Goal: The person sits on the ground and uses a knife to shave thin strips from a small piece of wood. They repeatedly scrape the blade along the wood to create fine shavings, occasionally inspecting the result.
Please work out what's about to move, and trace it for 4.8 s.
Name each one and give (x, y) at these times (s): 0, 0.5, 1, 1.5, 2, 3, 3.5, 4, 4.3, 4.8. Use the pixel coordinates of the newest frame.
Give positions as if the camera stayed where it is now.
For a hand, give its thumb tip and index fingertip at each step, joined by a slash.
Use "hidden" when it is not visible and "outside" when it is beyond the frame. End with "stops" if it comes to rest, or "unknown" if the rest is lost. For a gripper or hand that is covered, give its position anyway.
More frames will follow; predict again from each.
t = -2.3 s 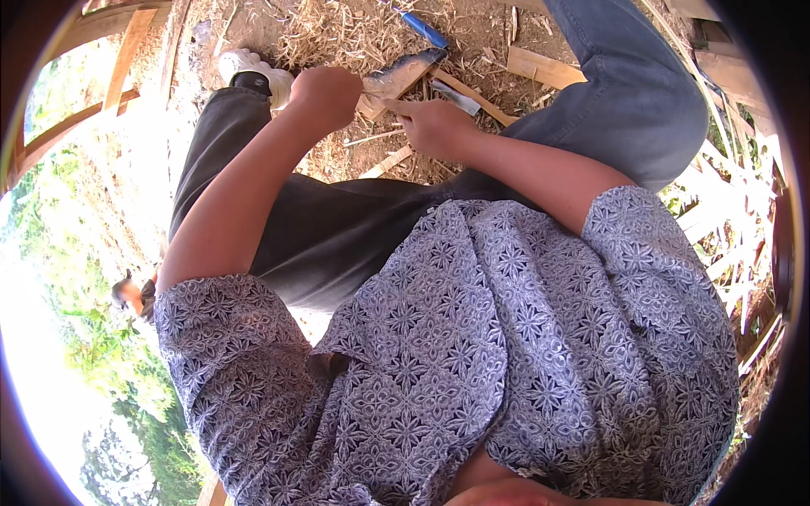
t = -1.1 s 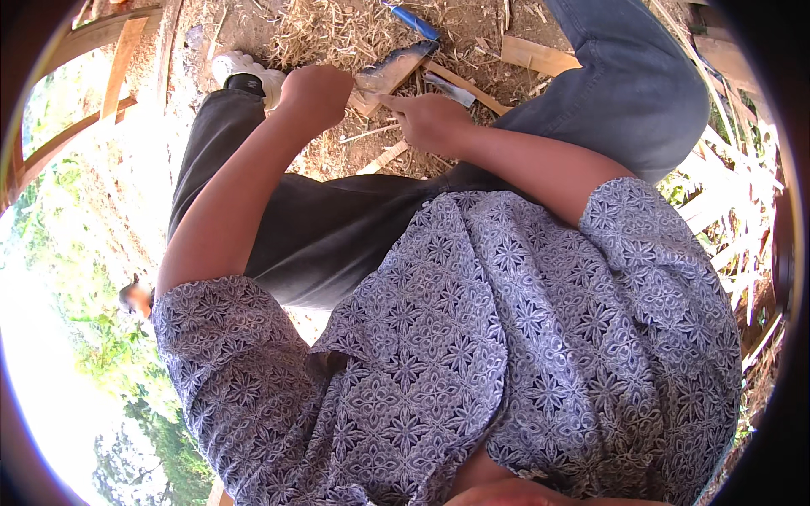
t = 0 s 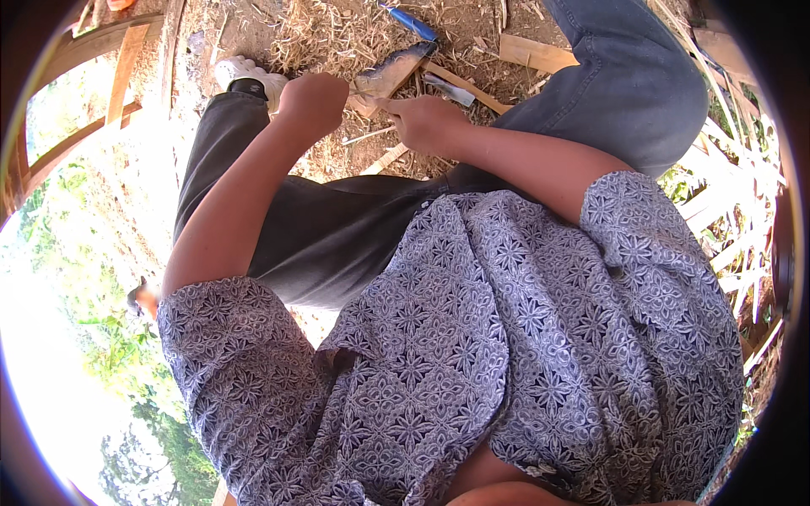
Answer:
thin wooden stick: (357, 96) (358, 93) (356, 97) (353, 100) (358, 95) (333, 114) (316, 110) (360, 88) (382, 83) (390, 84)
curved knife with wooden handle: (377, 100) (388, 94) (383, 94) (380, 97) (384, 93) (358, 48) stops
small piece of sandpaper: (451, 89) (451, 89) (451, 89) (451, 89) (451, 89) (451, 89) (451, 89) (434, 82) (442, 74) (400, 54)
left hand: (328, 104)/(329, 102) (329, 101)/(328, 102) (326, 111)/(326, 111) (323, 117)/(325, 116) (328, 116)/(329, 115) (328, 160)/(324, 157) (317, 164)/(349, 175) (350, 117)/(357, 132) (372, 105)/(371, 114) (380, 105)/(381, 115)
right hand: (409, 119)/(386, 101) (411, 110)/(390, 97) (406, 109)/(384, 100) (408, 117)/(381, 104) (414, 109)/(392, 94) (343, 46)/(365, 76) (344, 12)/(338, 37) (432, 81)/(443, 73) (448, 76)/(453, 70) (405, 59)/(400, 52)

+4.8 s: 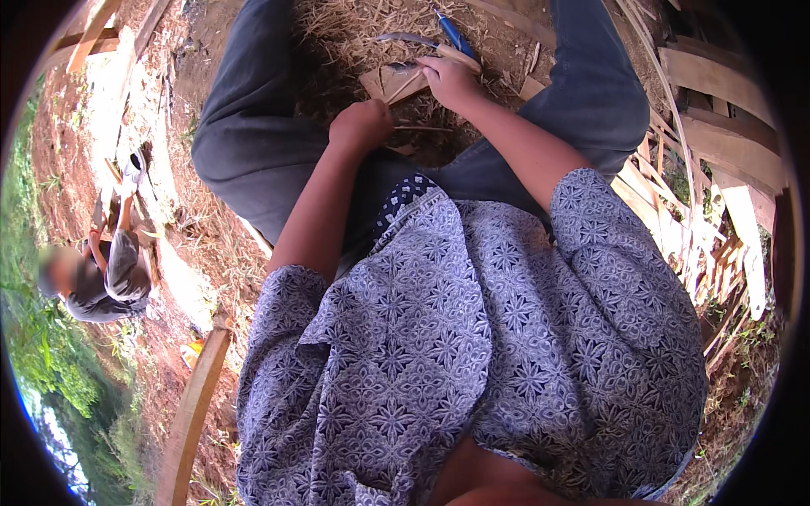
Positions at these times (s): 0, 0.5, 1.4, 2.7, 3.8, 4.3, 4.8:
thin wooden stick: (400, 90) (398, 97) (403, 75) (437, 92) (440, 86) (465, 100) (474, 110)
small piece of sandpaper: (424, 66) (419, 74) (448, 25) (480, 14) (481, 55) (496, 47) (471, 52)
left hand: (386, 107)/(378, 117) (388, 112)/(379, 124) (397, 117)/(386, 133) (425, 143)/(437, 176) (429, 108)/(429, 160) (467, 129)/(453, 188) (477, 144)/(464, 196)
right hand: (422, 72)/(418, 63) (426, 77)/(423, 74) (430, 38)/(449, 53) (482, 23)/outside (452, 32)/(442, 17) (474, 31)/(470, 29) (488, 46)/(471, 41)

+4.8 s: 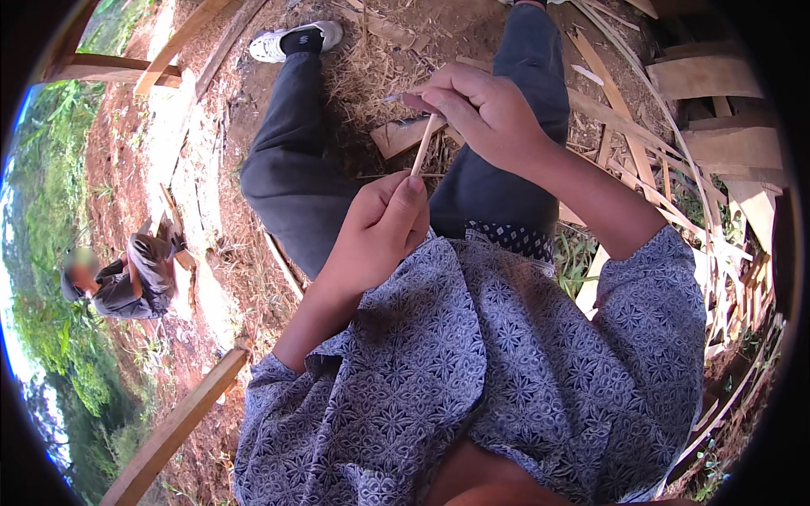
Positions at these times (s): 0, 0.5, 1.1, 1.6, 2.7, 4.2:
thin wooden stick: (421, 149) (423, 149) (422, 127) (427, 123) (419, 187) (405, 133)
small piece of sandpaper: (418, 102) (421, 87) (406, 133) (410, 139) (428, 92) (466, 75)
right hand: (431, 95)/(424, 94) (434, 81)/(424, 78) (414, 112)/(411, 106) (415, 140)/(408, 134) (443, 81)/(430, 77) (421, 93)/(424, 81)

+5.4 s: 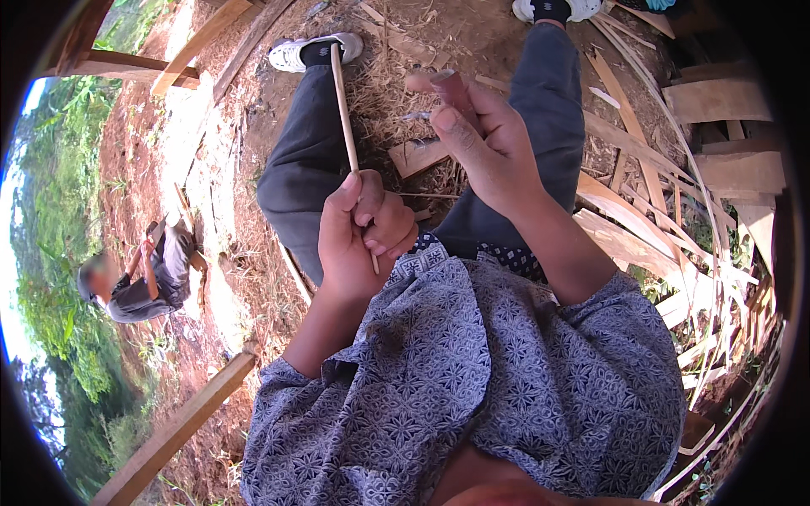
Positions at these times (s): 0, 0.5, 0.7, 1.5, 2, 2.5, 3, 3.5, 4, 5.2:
thin wooden stick: (353, 158) (408, 162) (411, 167) (429, 163) (438, 154) (443, 149) (437, 157) (433, 145) (434, 142) (461, 163)
small piece of sandpaper: (456, 97) (408, 120) (419, 131) (424, 156) (422, 163) (485, 79) (480, 89) (462, 81) (471, 90) (473, 136)
left hand: (349, 171)/(360, 218) (390, 191)/(393, 245) (398, 191)/(398, 242) (414, 193)/(410, 240) (415, 197)/(406, 247) (419, 193)/(406, 241) (400, 192)/(381, 243) (390, 195)/(380, 247) (411, 186)/(405, 216) (434, 213)/(437, 252)
right hand: (432, 116)/(417, 88) (423, 115)/(406, 106) (421, 140)/(402, 129) (428, 156)/(410, 150) (438, 136)/(419, 131) (505, 82)/(459, 59) (493, 99)/(461, 80) (468, 77)/(441, 87) (474, 88)/(472, 104) (479, 138)/(472, 160)

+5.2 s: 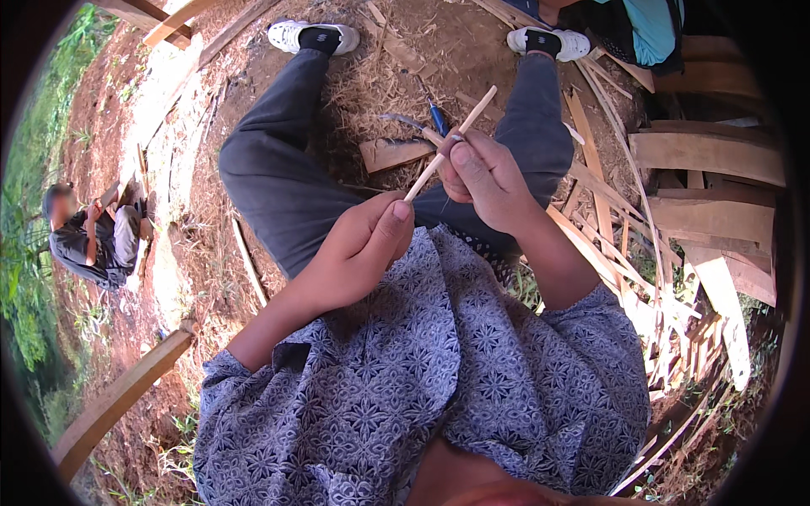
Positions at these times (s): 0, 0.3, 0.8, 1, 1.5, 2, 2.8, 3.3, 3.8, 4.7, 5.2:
thin wooden stick: (437, 162) (436, 168) (458, 176) (450, 173) (441, 174) (435, 175) (446, 170) (461, 165) (450, 151) (466, 162) (461, 156)
small piece of sandpaper: (452, 142) (450, 152) (494, 128) (531, 114) (512, 114) (502, 120) (511, 116) (436, 191) (434, 174) (444, 183) (442, 175)
left hand: (407, 201)/(400, 240) (411, 204)/(404, 241) (413, 219)/(390, 260) (399, 215)/(389, 256) (395, 217)/(383, 251) (399, 213)/(386, 236) (412, 207)/(396, 242) (416, 188)/(400, 236) (413, 185)/(401, 234) (429, 196)/(416, 239) (429, 191)/(420, 230)
right hand: (457, 144)/(445, 163) (451, 156)/(436, 182) (505, 129)/(474, 156) (557, 101)/(503, 115) (518, 121)/(484, 140) (506, 127)/(483, 148) (514, 127)/(486, 138) (436, 198)/(427, 201) (434, 182)/(425, 194) (461, 173)/(445, 186) (443, 181)/(434, 195)

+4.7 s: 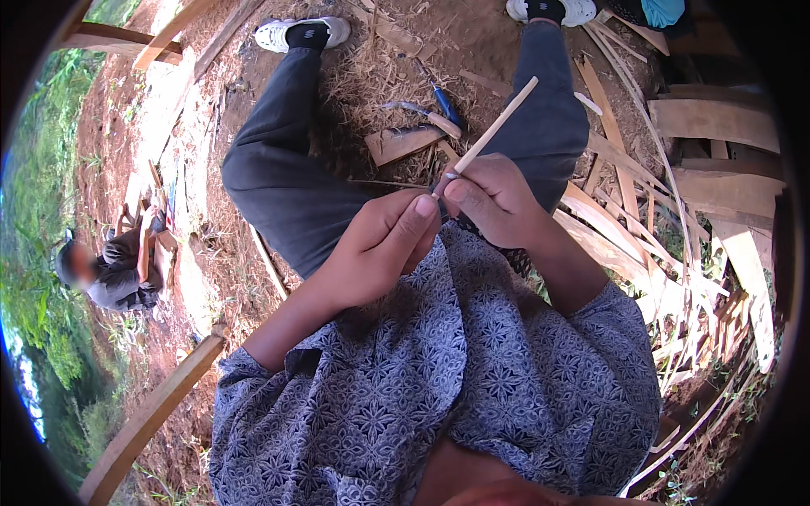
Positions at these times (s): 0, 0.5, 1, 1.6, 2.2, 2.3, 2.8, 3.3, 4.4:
thin wooden stick: (468, 156) (463, 149) (470, 150) (461, 149) (458, 139) (459, 137) (472, 129) (476, 119) (432, 146)
small piece of sandpaper: (447, 181) (445, 171) (439, 176) (477, 135) (514, 98) (514, 94) (537, 89) (444, 159) (470, 104)
left hand: (430, 198)/(422, 243) (430, 192)/(426, 232) (419, 198)/(413, 215) (419, 191)/(410, 207) (405, 175)/(399, 203) (406, 179)/(400, 208) (406, 163)/(404, 207) (418, 167)/(414, 217) (384, 199)/(381, 220)
right hand: (463, 169)/(449, 182) (445, 179)/(439, 191) (435, 189)/(438, 209) (483, 130)/(476, 169) (521, 93)/(512, 127) (515, 95)/(507, 130) (543, 101)/(521, 120) (447, 167)/(435, 180) (470, 107)/(454, 121)

